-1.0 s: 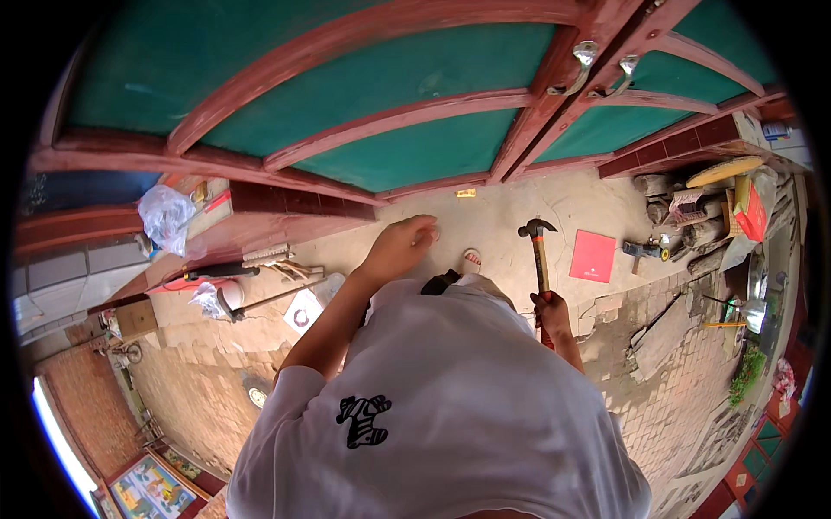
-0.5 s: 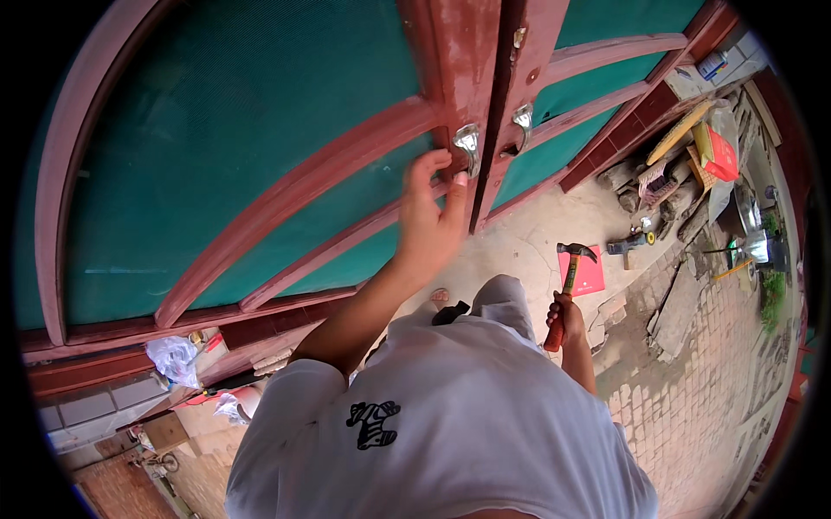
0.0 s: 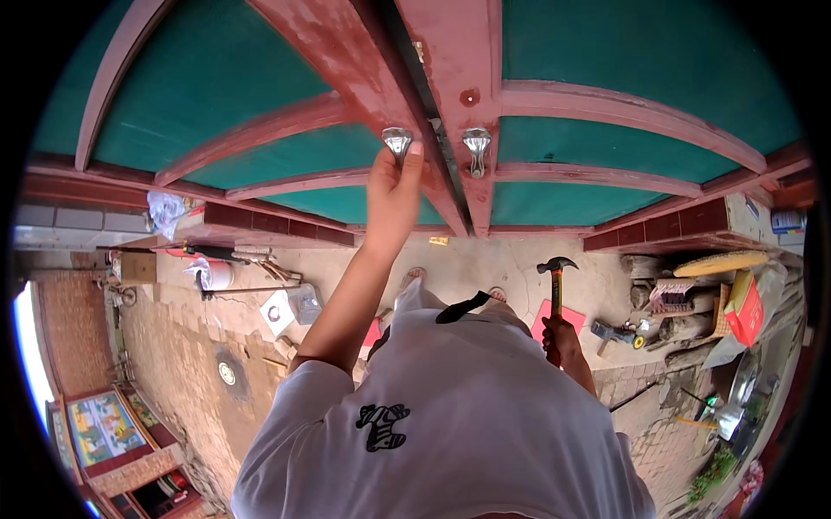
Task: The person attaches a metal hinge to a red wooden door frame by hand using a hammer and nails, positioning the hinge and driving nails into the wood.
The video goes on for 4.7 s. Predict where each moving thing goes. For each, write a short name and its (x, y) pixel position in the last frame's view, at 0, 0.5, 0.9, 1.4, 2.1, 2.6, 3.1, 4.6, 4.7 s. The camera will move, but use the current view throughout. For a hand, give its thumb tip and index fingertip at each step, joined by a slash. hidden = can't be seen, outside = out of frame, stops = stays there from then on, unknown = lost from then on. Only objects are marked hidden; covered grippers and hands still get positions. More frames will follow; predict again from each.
claw hammer with red and black handle: (556, 301) (557, 288) (562, 293) (550, 296) (532, 293) (524, 293) (515, 302) (478, 319) (475, 321)
red wooden door leaf with green panels: (266, 114) (229, 136) (248, 143) (233, 172) (221, 312) (207, 326) (215, 316) (252, 280) (251, 281)
left hand: (419, 149)/(423, 155) (413, 131)/(418, 153) (416, 146)/(418, 164) (404, 212)/(406, 223) (292, 401)/(293, 373) (244, 422)/(242, 406) (232, 404)/(231, 397) (229, 416)/(221, 397) (226, 414)/(222, 397)
right hand: (544, 320)/(549, 324) (550, 309)/(554, 311) (553, 311)/(557, 315) (541, 314)/(548, 319) (528, 314)/(535, 316) (524, 313)/(531, 316) (518, 328)/(521, 326) (490, 341)/(497, 342) (488, 343)/(495, 344)

